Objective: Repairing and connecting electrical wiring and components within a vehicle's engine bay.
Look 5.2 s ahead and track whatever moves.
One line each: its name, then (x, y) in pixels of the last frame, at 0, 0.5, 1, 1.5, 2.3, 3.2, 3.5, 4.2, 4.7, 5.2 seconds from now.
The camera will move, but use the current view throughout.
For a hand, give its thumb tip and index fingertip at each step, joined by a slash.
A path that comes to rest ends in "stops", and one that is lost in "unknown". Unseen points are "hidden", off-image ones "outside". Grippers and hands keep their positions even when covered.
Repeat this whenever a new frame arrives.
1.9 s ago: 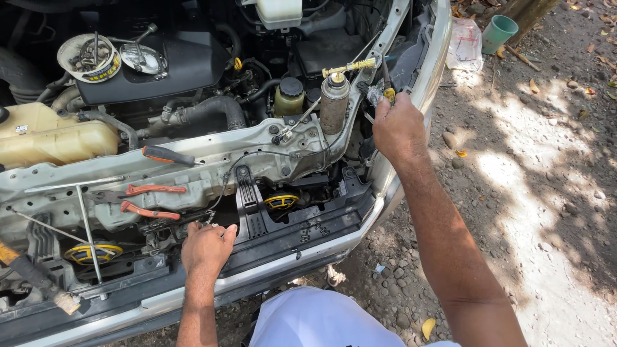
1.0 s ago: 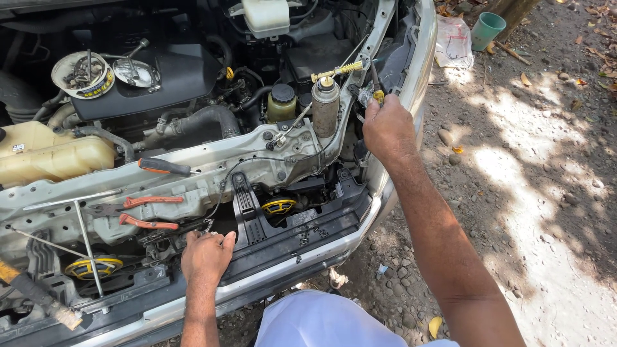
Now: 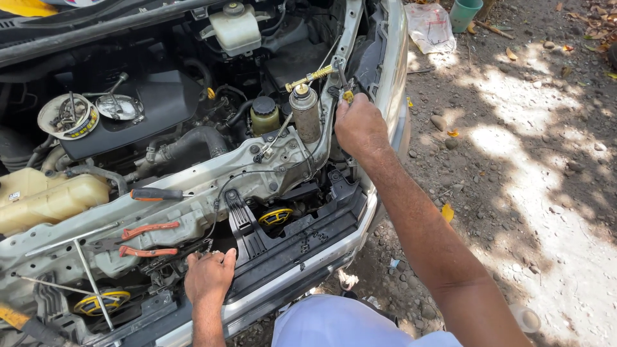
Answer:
yellow-handled long-nose pliers: (348, 94) (348, 91) (347, 93) (352, 153) (319, 263) (315, 264) (318, 267) (323, 265) (319, 267) (334, 261)
left hand: (233, 251)/(225, 266) (234, 251)/(227, 264) (234, 251)/(226, 262) (237, 255)/(227, 268) (237, 253)/(227, 267) (237, 253)/(226, 267) (238, 253)/(226, 265) (239, 253)/(227, 266) (237, 252)/(226, 266) (255, 265)/(247, 260)
right hand: (343, 102)/(353, 109) (344, 100)/(353, 108) (342, 102)/(353, 109) (349, 161)/(357, 166) (317, 267)/(324, 271) (312, 268)/(319, 275) (317, 270)/(324, 280) (325, 267)/(322, 276) (320, 267)/(320, 279) (333, 266)/(343, 257)

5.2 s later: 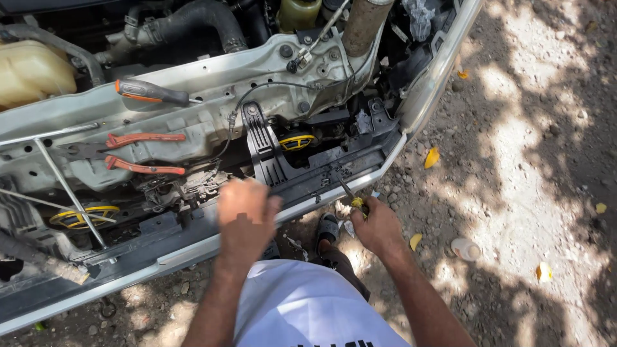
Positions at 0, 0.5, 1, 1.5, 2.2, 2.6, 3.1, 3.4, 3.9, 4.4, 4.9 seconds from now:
yellow-handled long-nose pliers: (356, 201) (377, 229) (354, 252) (323, 222) (317, 219) (315, 217) (347, 233) (431, 233) (490, 40) outside outside
left hand: (279, 200)/(267, 192) (319, 246)/(317, 244) (290, 269)/(282, 267) (279, 268)/(277, 250) (276, 266)/(276, 251) (276, 263)/(275, 250) (284, 267)/(282, 256) (306, 253)/(301, 245) (262, 226)/(254, 217) (213, 227)/(187, 217) (218, 221)/(199, 216)
right hand: (356, 208)/(364, 198) (371, 234)/(371, 235) (351, 259)/(351, 263) (321, 225)/(318, 222) (319, 219)/(314, 217) (318, 218)/(312, 216) (342, 232)/(343, 236) (422, 234)/(428, 235) (480, 51)/(483, 63) (466, 10)/(477, 15) (467, 11)/(478, 15)

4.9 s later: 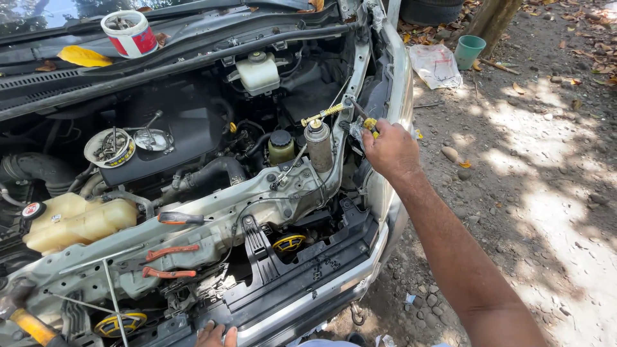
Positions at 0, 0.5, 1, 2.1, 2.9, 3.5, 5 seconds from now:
yellow-handled long-nose pliers: (369, 123) (368, 123) (371, 122) (371, 122) (371, 122) (371, 122) (336, 293)
left hand: (236, 322)/(220, 320) (236, 318)/(222, 318) (236, 316)/(222, 316) (235, 314)/(222, 315) (235, 312)/(224, 313) (234, 313)/(224, 314) (242, 341)/(232, 326)
right hand: (364, 133)/(377, 132) (365, 131)/(377, 132) (366, 132)/(378, 133) (367, 131)/(378, 132) (366, 131)/(378, 133) (366, 132)/(378, 134) (330, 298)/(338, 304)

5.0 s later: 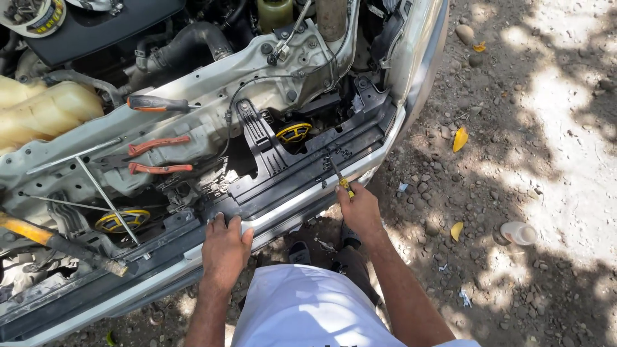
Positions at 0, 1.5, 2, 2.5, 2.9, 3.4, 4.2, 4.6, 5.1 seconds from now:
left hand: (251, 232)/(237, 220) (250, 229)/(235, 218) (250, 229)/(236, 220) (249, 227)/(236, 218) (250, 227)/(236, 219) (249, 226)/(235, 218) (246, 223)/(232, 216) stops
right hand: (339, 188)/(347, 194) (343, 186)/(352, 189) (344, 186)/(352, 188) (347, 195)/(352, 193) (351, 197)/(356, 195) (345, 194)/(352, 194) stops

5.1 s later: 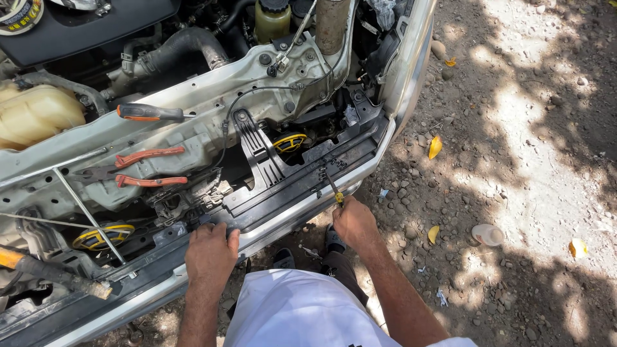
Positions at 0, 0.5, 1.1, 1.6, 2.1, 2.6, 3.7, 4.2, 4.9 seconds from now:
yellow-handled long-nose pliers: (338, 196) (335, 193) (334, 194) (339, 220) (328, 220) (330, 219) (330, 214) (369, 190) outside
left hand: (237, 232)/(221, 227) (237, 232)/(221, 228) (237, 231)/(221, 226) (238, 235)/(221, 227) (237, 237)/(222, 227) (238, 237)/(222, 228) (237, 236)/(222, 227) (231, 223)/(222, 223) (246, 226)/(216, 209)
right hand: (339, 209)/(345, 209) (335, 209)/(344, 209) (333, 207)/(344, 209) (338, 230)/(341, 230) (331, 233)/(333, 225) (330, 229)/(335, 225) (331, 222)/(334, 221) (373, 197)/(371, 198) outside

